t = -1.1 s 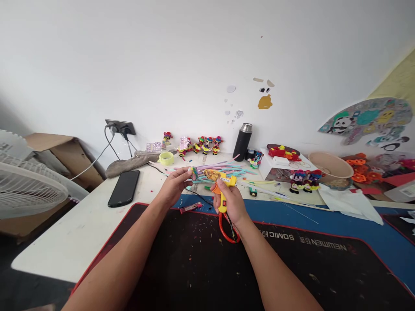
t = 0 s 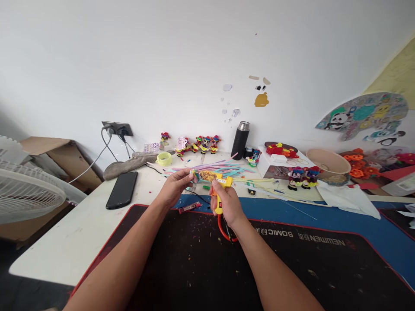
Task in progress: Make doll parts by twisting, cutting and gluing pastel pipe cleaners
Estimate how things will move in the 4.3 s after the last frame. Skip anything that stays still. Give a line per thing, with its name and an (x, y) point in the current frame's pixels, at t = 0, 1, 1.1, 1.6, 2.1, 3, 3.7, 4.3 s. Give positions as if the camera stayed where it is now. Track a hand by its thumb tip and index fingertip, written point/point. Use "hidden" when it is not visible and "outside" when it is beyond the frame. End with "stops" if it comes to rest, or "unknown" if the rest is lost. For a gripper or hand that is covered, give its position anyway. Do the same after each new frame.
left hand: (194, 175)/(196, 175) (193, 174)/(195, 174) (193, 174)/(195, 174) (193, 174)/(194, 173) (190, 172)/(192, 171) (188, 171)/(190, 168) (193, 173)/(194, 172) (192, 173)/(194, 172)

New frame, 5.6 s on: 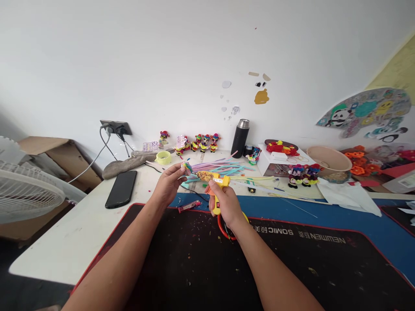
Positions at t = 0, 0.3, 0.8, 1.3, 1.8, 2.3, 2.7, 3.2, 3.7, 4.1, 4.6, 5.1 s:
yellow hot glue gun: (214, 185) (214, 185) (214, 185) (214, 185) (214, 185) (213, 185) (213, 185) (214, 185) (213, 185) (215, 188) (252, 201) (252, 208)
left hand: (186, 168)/(187, 166) (189, 169)/(189, 166) (192, 172)/(193, 169) (192, 172)/(192, 169) (190, 171)/(190, 167) (189, 170)/(189, 167) (188, 169)/(188, 166) (188, 169)/(188, 165) (187, 169)/(188, 165) (179, 163)/(180, 164) stops
right hand: (211, 179)/(205, 194) (211, 179)/(205, 193) (210, 179)/(208, 196) (210, 180)/(209, 197) (209, 180)/(210, 198) (209, 180)/(209, 199) (209, 180)/(210, 199) (209, 181)/(209, 199) (207, 181)/(209, 199) (209, 183)/(206, 197) (247, 191)/(241, 203) (252, 205)/(262, 223)

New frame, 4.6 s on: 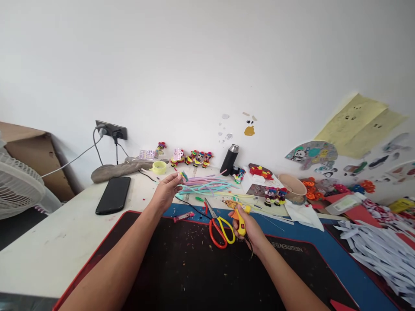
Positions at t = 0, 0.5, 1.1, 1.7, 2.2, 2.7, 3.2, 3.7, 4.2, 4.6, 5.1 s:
yellow hot glue gun: (239, 213) (238, 221) stops
white and green pipe-cleaner doll body: (183, 176) (183, 176) (179, 175) (180, 174) (181, 175) (186, 179) (195, 187) (196, 188) (196, 189) (189, 184) (184, 179)
small pale turquoise pipe-cleaner piece: (182, 196) (182, 196) (182, 196) (181, 196) (188, 193) (197, 188) (201, 190) (200, 190) (200, 191) (193, 188) (186, 183)
left hand: (182, 176)/(182, 176) (182, 177)/(183, 177) (179, 174)/(181, 176) (180, 173)/(181, 175) (181, 174)/(182, 176) (187, 178)/(186, 180) (197, 187)/(195, 188) (199, 190)/(197, 189) (203, 192)/(198, 190) (194, 182)/(191, 184) (187, 177)/(185, 178)
right hand: (236, 204)/(230, 215) (238, 218)/(245, 233) (190, 200)/(190, 200) (183, 192)/(185, 192) (180, 196)/(180, 197) (198, 187)/(199, 191) (202, 190)/(202, 194) (200, 191)/(201, 195) (199, 194)/(200, 198) (202, 190)/(201, 195) (199, 195)/(199, 199)

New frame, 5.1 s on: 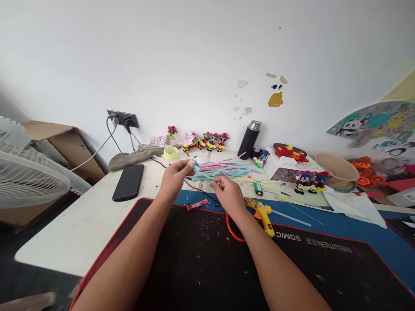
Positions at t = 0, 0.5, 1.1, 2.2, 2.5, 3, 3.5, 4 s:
white and green pipe-cleaner doll body: (193, 165) (194, 166) (198, 169) (209, 178) stops
small pale turquoise pipe-cleaner piece: (196, 169) (198, 169) (201, 174) (212, 183) (212, 183) (214, 186) (214, 183) hidden
small green pipe-cleaner piece: (213, 185) (213, 184) (209, 179) (212, 177) (212, 177) (212, 179) (212, 178) hidden
left hand: (196, 163)/(195, 164) (197, 164)/(197, 165) (202, 167)/(202, 170) (214, 178)/(211, 177) (213, 179)/(211, 176) (216, 183)/(216, 174) (215, 180)/(212, 176) (213, 178)/(210, 176)
right hand: (212, 182)/(213, 186) (216, 185)/(216, 186) (212, 182)/(213, 185) (214, 178)/(215, 182) (213, 177)/(216, 180) (213, 180)/(216, 179) (218, 173)/(217, 179) (212, 177)/(212, 181)

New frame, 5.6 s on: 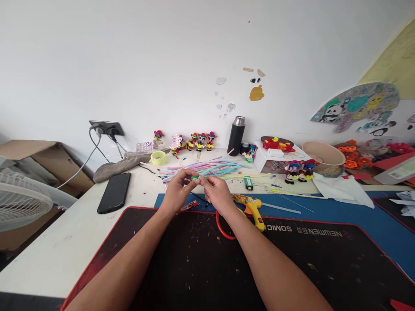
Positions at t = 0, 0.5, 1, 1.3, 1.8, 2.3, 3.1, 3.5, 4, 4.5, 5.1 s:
left hand: (200, 179)/(197, 175) (199, 176)/(196, 176) (198, 174)/(194, 177) (199, 174)/(195, 178) (199, 176)/(193, 180) (195, 172)/(195, 180) (191, 172)/(190, 181) (191, 171)/(188, 184) (195, 173)/(195, 185) (198, 174)/(197, 186) (194, 171)/(199, 182)
right hand: (200, 175)/(205, 188) (197, 178)/(207, 188) (200, 174)/(198, 178) (199, 176)/(200, 179) (198, 176)/(201, 180) (200, 174)/(203, 186) (195, 177)/(199, 191) (196, 176)/(195, 188) (199, 176)/(202, 190) stops

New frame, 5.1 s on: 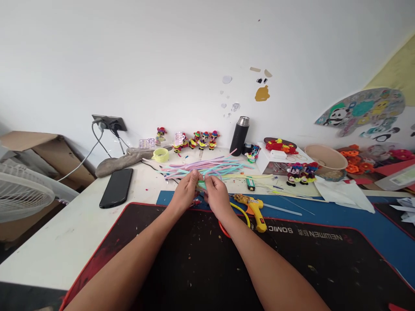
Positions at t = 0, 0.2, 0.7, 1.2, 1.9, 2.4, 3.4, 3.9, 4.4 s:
left hand: (198, 170)/(202, 181) (206, 179)/(206, 179) (204, 174)/(198, 178) (204, 174)/(198, 180) (200, 171)/(196, 179) (205, 181)/(204, 173) (203, 178)/(203, 175) (202, 177)/(200, 177) (200, 175)/(200, 175)
right hand: (205, 174)/(207, 188) (208, 172)/(209, 184) (207, 171)/(205, 185) (204, 172)/(205, 185) (202, 174)/(207, 185) (203, 173)/(207, 184) (202, 173)/(204, 181) (202, 174)/(201, 180) (200, 176)/(199, 174)

